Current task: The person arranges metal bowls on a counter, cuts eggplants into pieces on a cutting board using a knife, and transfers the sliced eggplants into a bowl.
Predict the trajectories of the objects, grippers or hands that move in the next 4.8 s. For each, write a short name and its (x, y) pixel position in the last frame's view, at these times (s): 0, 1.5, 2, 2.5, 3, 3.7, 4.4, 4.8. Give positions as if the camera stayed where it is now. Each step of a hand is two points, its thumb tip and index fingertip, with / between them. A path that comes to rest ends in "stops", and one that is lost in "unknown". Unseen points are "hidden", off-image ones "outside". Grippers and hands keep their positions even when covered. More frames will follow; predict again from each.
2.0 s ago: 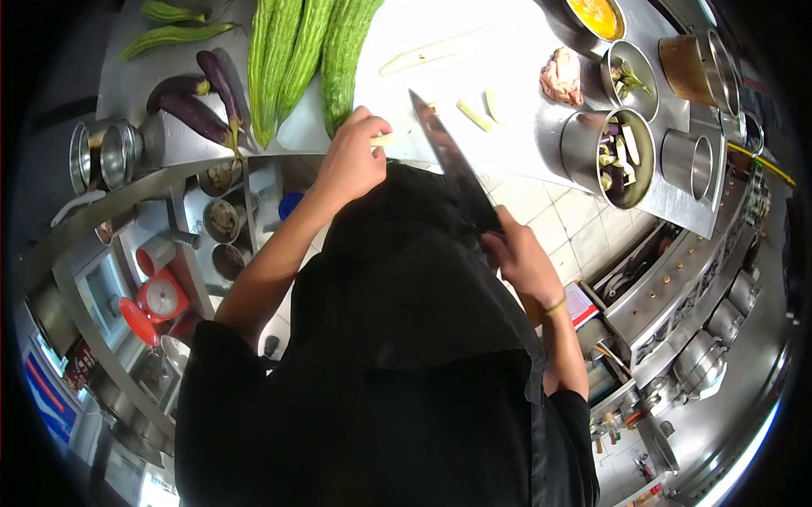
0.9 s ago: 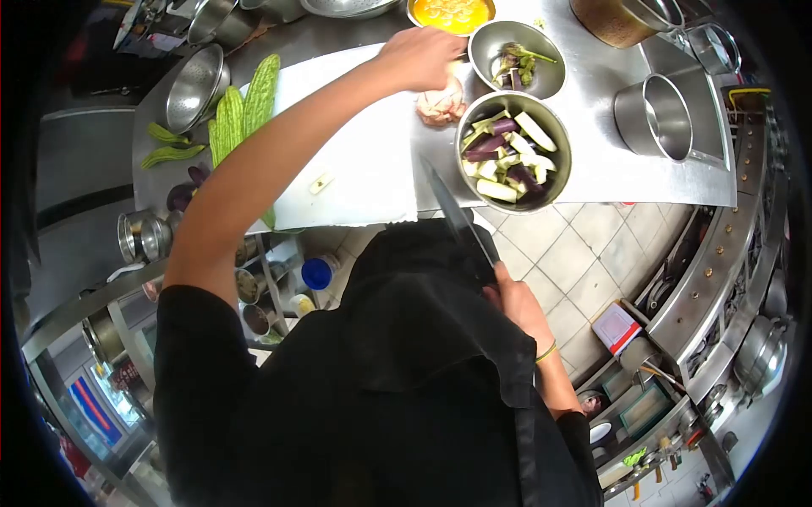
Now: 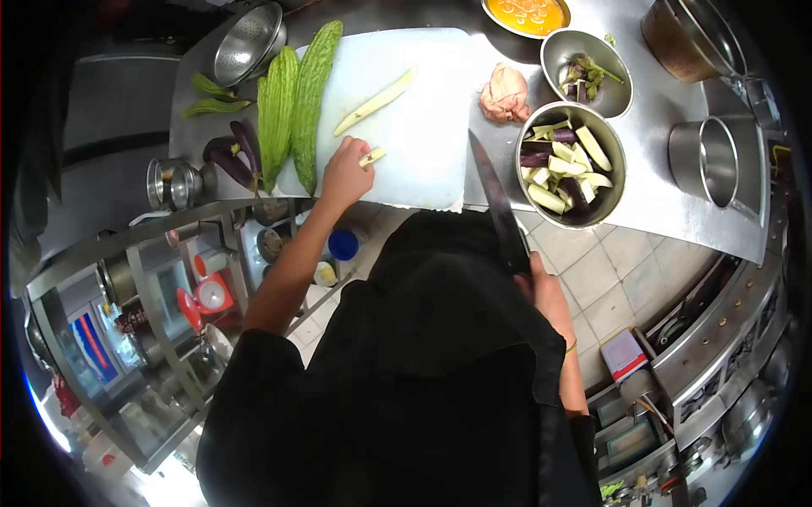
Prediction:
large knife with orange handle: (502, 215) (408, 149) (391, 183) (384, 185) (451, 174) (500, 216) (510, 218) (521, 229)
long pale eggplant strip: (376, 103) (378, 126) (367, 137) (363, 139) (369, 125) hidden hidden hidden
handful of cut eggplant sticks: hidden hidden (383, 119) (383, 119) (383, 119) (425, 96) hidden hidden
left hand: (368, 165)/(364, 151) (352, 137)/(355, 123) (331, 154)/(335, 151) (339, 149)/(342, 148) (345, 131)/(352, 124) (418, 103)/(411, 96) (338, 133)/(343, 101) (368, 124)/(368, 111)
right hand: (519, 280)/(527, 264) (420, 183)/(423, 170) (404, 229)/(409, 213) (403, 227)/(407, 213) (450, 222)/(461, 199) (515, 279)/(526, 266) (538, 280)/(543, 261) (562, 300)/(561, 279)

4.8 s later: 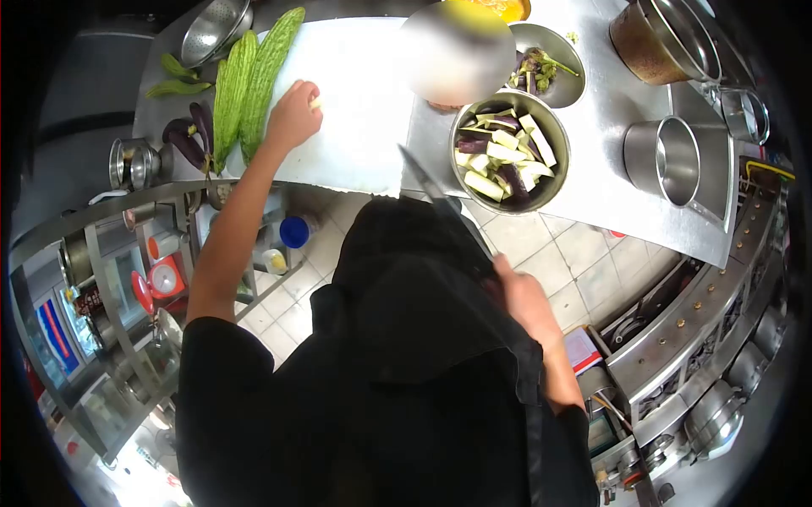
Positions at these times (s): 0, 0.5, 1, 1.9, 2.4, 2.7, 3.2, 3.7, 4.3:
large knife with orange handle: (454, 213) (578, 174) (594, 203) (341, 190) (384, 194) (408, 183) (397, 143) (360, 147) (327, 181)
long purple eggplant: (188, 148) (188, 148) (188, 148) (185, 152) (315, 131) (328, 128) (329, 136) (326, 139) (317, 139)
left hand: (313, 107)/(314, 95) (431, 59)/(433, 39) (519, 48)/(524, 33) (182, 153)/(179, 149) (312, 140)/(330, 121) (342, 131)/(348, 121) (345, 135)/(347, 123) (337, 139)/(338, 124) (304, 147)/(305, 137)
right hand: (496, 287)/(496, 265) (619, 203)/(609, 188) (636, 236)/(628, 224) (340, 235)/(351, 225) (387, 206)/(383, 214) (404, 192)/(401, 194) (391, 148)/(395, 154) (355, 150)/(360, 158) (321, 190)/(328, 192)

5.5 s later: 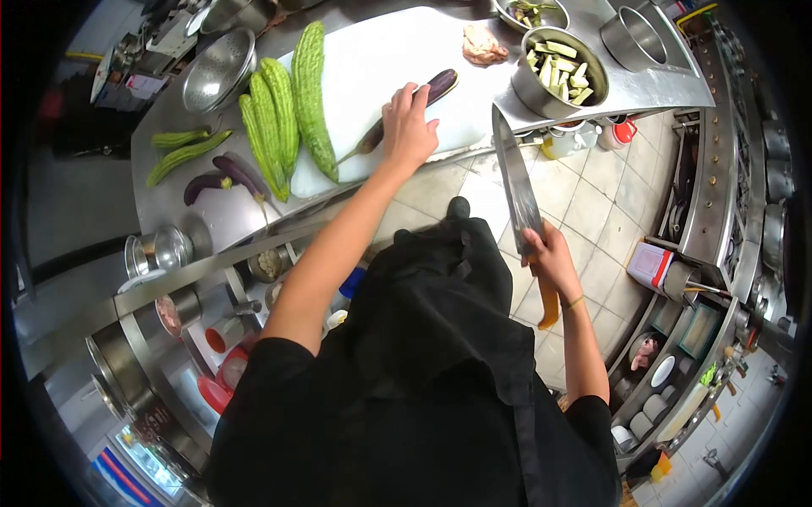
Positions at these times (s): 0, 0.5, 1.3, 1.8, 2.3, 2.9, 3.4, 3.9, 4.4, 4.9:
large knife with orange handle: (523, 203) (505, 111) (485, 118) (462, 132) (426, 121) (398, 133) (419, 191) (416, 160) (404, 137) (535, 116)
long purple eggplant: (406, 112) (403, 100) (399, 100) (406, 100) (410, 104) (408, 93) (414, 91) stops
green eggplant stem end: hidden hidden hidden hidden hidden hidden hidden hidden (355, 130) outside
left hand: (432, 122)/(428, 92) (444, 85)/(440, 70) (435, 80)/(434, 67) (404, 98)/(402, 85) (382, 117)/(379, 105) (355, 130)/(352, 121) (354, 125)/(354, 122) (358, 125)/(355, 113) (357, 137)/(353, 124) outside
right hand: (525, 228)/(525, 233) (508, 120)/(509, 123) (488, 124)/(482, 129) (466, 140)/(462, 144) (423, 128)/(428, 134) (395, 137)/(399, 147) (432, 212)/(440, 211) (443, 192)/(449, 182) (428, 158)/(434, 149) (571, 158)/(573, 148)

